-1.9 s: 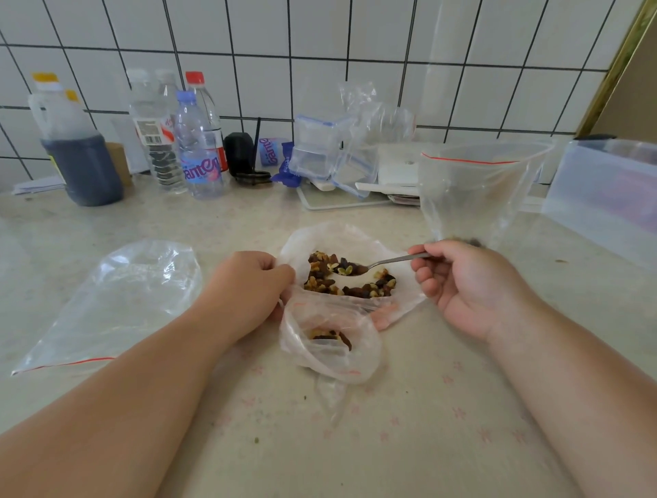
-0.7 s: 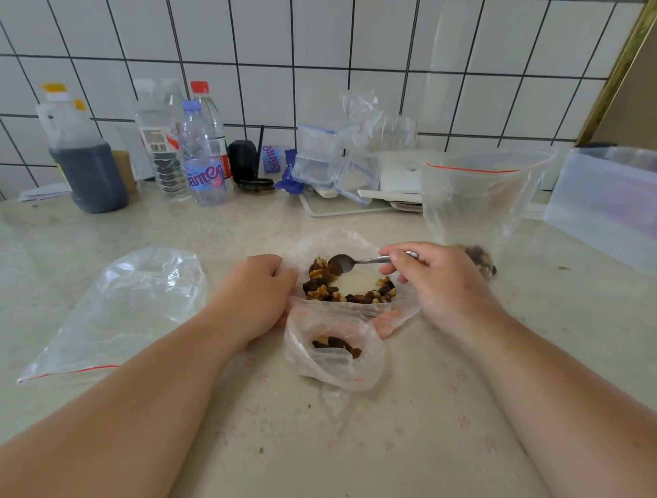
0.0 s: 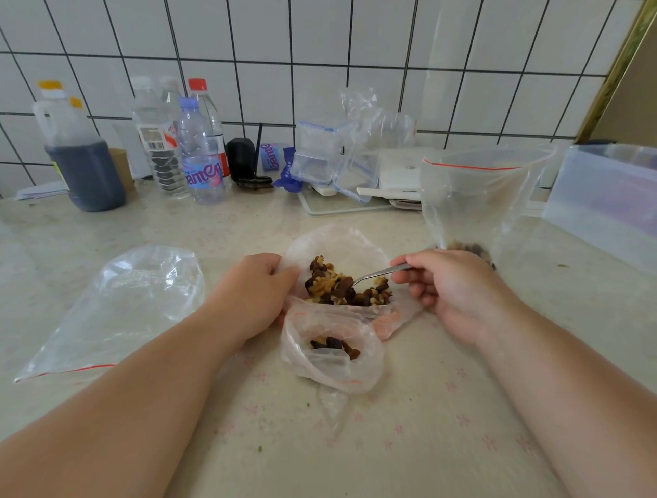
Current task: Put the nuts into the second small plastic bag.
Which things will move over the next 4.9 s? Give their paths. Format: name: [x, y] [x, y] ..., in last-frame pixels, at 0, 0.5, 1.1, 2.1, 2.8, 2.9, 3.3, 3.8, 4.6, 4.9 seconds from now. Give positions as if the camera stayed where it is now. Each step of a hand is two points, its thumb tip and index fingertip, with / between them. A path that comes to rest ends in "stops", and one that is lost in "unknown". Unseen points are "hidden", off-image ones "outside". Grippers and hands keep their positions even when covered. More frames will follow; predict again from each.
metal spoon: [370, 276] [382, 274] [370, 290] [364, 279] [381, 266] [382, 270] [365, 301] [350, 325] [383, 271] [381, 278]
small clear plastic bag with rolled rim: [333, 350] [333, 350] [333, 350] [333, 350] [333, 350] [333, 350] [333, 350] [326, 355] [318, 349] [325, 347]
left hand: [295, 265]/[289, 294] [278, 277]/[277, 295] [282, 276]/[275, 294] [288, 270]/[280, 294] [287, 269]/[285, 291] [288, 271]/[284, 291] [292, 272]/[289, 282] [311, 309]/[280, 346] [293, 320]/[279, 349] [300, 312]/[283, 344]
right hand: [406, 262]/[388, 267] [421, 250]/[406, 257] [415, 245]/[395, 259] [398, 255]/[379, 261] [422, 247]/[408, 254] [423, 244]/[408, 255] [389, 263]/[376, 281] [383, 289]/[369, 304] [423, 245]/[405, 256] [419, 250]/[402, 260]

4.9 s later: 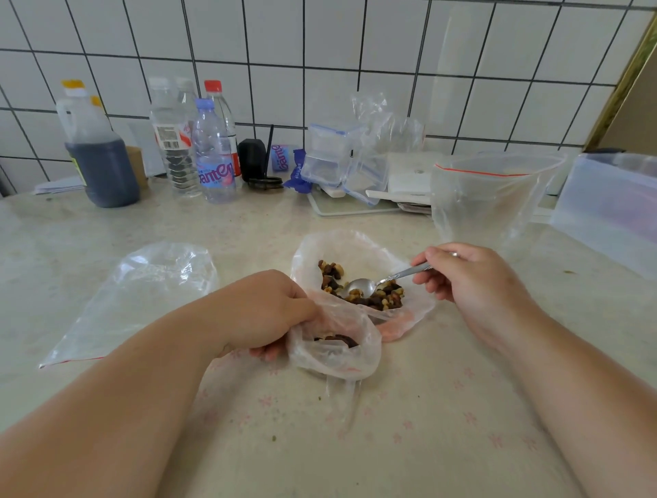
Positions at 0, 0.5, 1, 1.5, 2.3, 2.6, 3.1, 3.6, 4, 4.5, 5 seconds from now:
metal spoon: [390, 278] [385, 286] [394, 267] [355, 311] [389, 269] [382, 283] [383, 284] [390, 279] [356, 309] [392, 255] [381, 278]
left hand: [311, 309]/[295, 340] [313, 310]/[297, 331] [318, 299]/[310, 326] [309, 301]/[296, 323] [304, 304]/[297, 321] [306, 305]/[295, 321] [306, 304]/[295, 324] [308, 305]/[293, 328] [307, 302]/[294, 321] stops
right hand: [428, 252]/[411, 262] [416, 269]/[400, 277] [435, 248]/[422, 256] [386, 277]/[370, 296] [420, 245]/[404, 256] [404, 252]/[391, 262] [411, 264]/[398, 273] [423, 244]/[414, 259] [380, 280]/[364, 295] [425, 239]/[406, 247] [420, 247]/[403, 263]

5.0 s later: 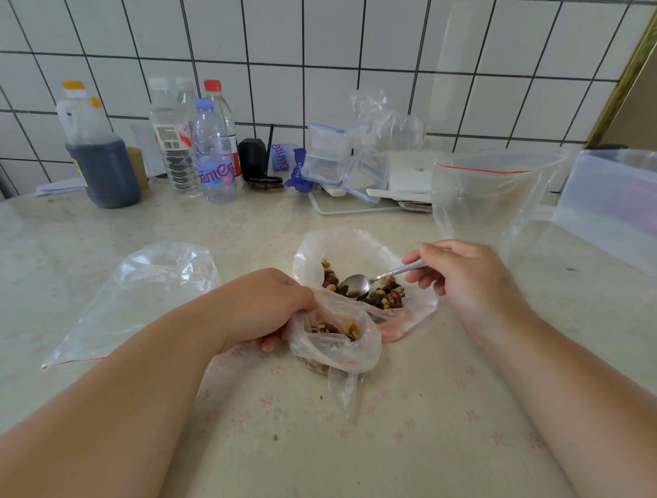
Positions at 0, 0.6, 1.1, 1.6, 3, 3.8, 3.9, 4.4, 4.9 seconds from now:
metal spoon: [382, 276] [386, 283] [381, 290] [387, 263] [391, 272] [375, 288] [388, 269] [400, 261] [369, 265]
left hand: [307, 303]/[296, 320] [311, 303]/[298, 325] [311, 298]/[298, 323] [308, 300]/[294, 324] [310, 300]/[297, 323] [308, 299]/[292, 322] [307, 298]/[294, 323] [309, 256]/[285, 303] [303, 272]/[292, 295]
right hand: [421, 246]/[404, 262] [418, 268]/[405, 274] [416, 245]/[403, 269] [434, 227]/[412, 244] [433, 254]/[421, 261] [414, 249]/[393, 266] [435, 229]/[413, 248] [423, 245]/[412, 255] [389, 255]/[374, 257]

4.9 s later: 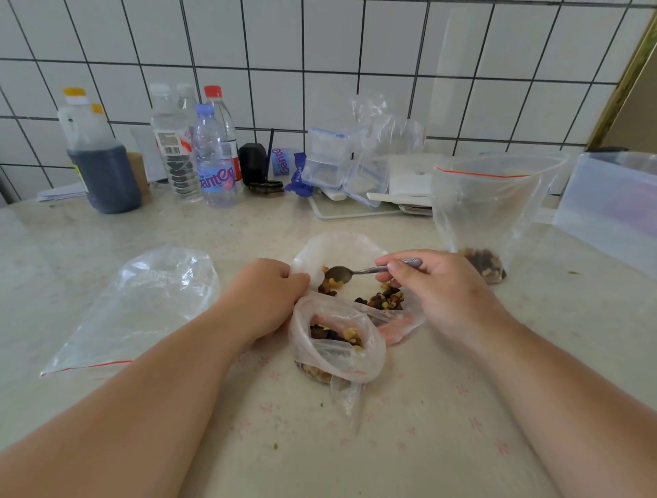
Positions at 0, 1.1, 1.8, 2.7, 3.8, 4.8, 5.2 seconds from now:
metal spoon: [370, 270] [368, 288] [385, 293] [384, 287] [399, 254] [393, 269] [388, 284]
large whitish plastic bag of mixed nuts: [354, 283] [355, 281] [355, 280] [348, 263] [351, 257] [345, 262] [346, 264]
left hand: [303, 277]/[292, 300] [308, 270]/[295, 294] [304, 268]/[286, 305] [307, 242]/[311, 252] [293, 248]/[307, 240] [301, 255]/[300, 284] [305, 267]/[295, 282]
right hand: [389, 260]/[375, 261] [399, 275]/[384, 278] [415, 259]/[404, 275] [393, 270]/[379, 279] [418, 242]/[406, 245] [429, 261]/[416, 261] [423, 256]/[413, 267]

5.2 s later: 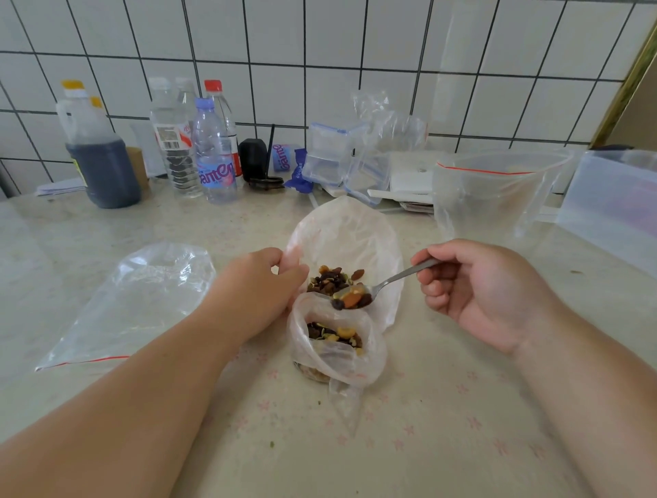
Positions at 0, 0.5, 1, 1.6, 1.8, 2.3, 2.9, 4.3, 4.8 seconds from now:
metal spoon: [388, 281] [383, 277] [393, 268] [382, 278] [387, 270] [380, 287] [401, 261] [387, 279] [356, 309]
left hand: [304, 264]/[294, 279] [291, 276]/[281, 300] [300, 266]/[296, 295] [303, 266]/[301, 291] [301, 265]/[294, 294] [300, 269]/[287, 299] [298, 265]/[287, 297] [297, 271]/[282, 298] [299, 270]/[291, 295]
right hand: [424, 253]/[414, 265] [421, 246]/[407, 257] [418, 254]/[400, 260] [416, 268]/[400, 269] [422, 261]/[408, 264] [411, 255]/[398, 269] [430, 246]/[412, 253] [425, 254]/[413, 264] [397, 286]/[376, 292]

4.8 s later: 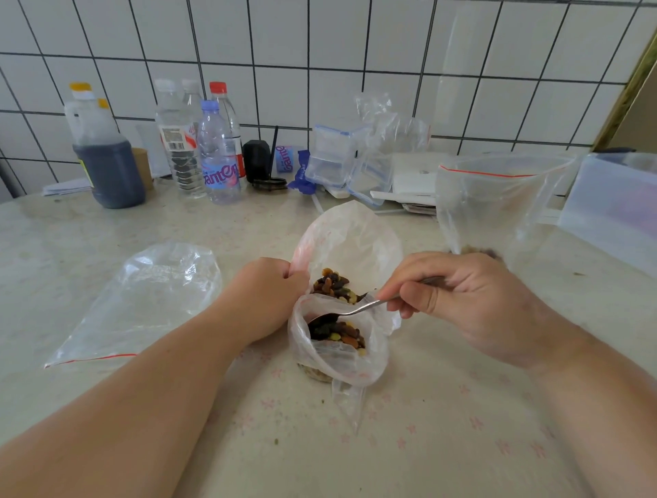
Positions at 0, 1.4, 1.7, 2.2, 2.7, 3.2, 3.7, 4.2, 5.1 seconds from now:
metal spoon: [359, 309] [387, 274] [389, 273] [389, 274] [389, 274] [389, 274] hidden hidden hidden
large whitish plastic bag of mixed nuts: [347, 261] [356, 252] [362, 244] stops
small clear plastic bag with rolled rim: [338, 345] [338, 345] [338, 345] [341, 345] [364, 308] [362, 320] [366, 316] [365, 315] [369, 310]
left hand: [302, 271]/[294, 296] [324, 256]/[322, 290] [317, 261]/[296, 309] [317, 295]/[310, 322] [328, 283]/[342, 290] [317, 294]/[323, 300] [345, 291]/[346, 302] [323, 285]/[334, 293] [331, 276]/[327, 283]
right hand: [401, 286]/[380, 293] [399, 287]/[395, 272] [404, 282]/[405, 274] [367, 337]/[378, 355] [397, 298]/[385, 289] [403, 318]/[404, 323] [380, 297]/[386, 293] [410, 296]/[412, 304] [411, 282]/[416, 285]

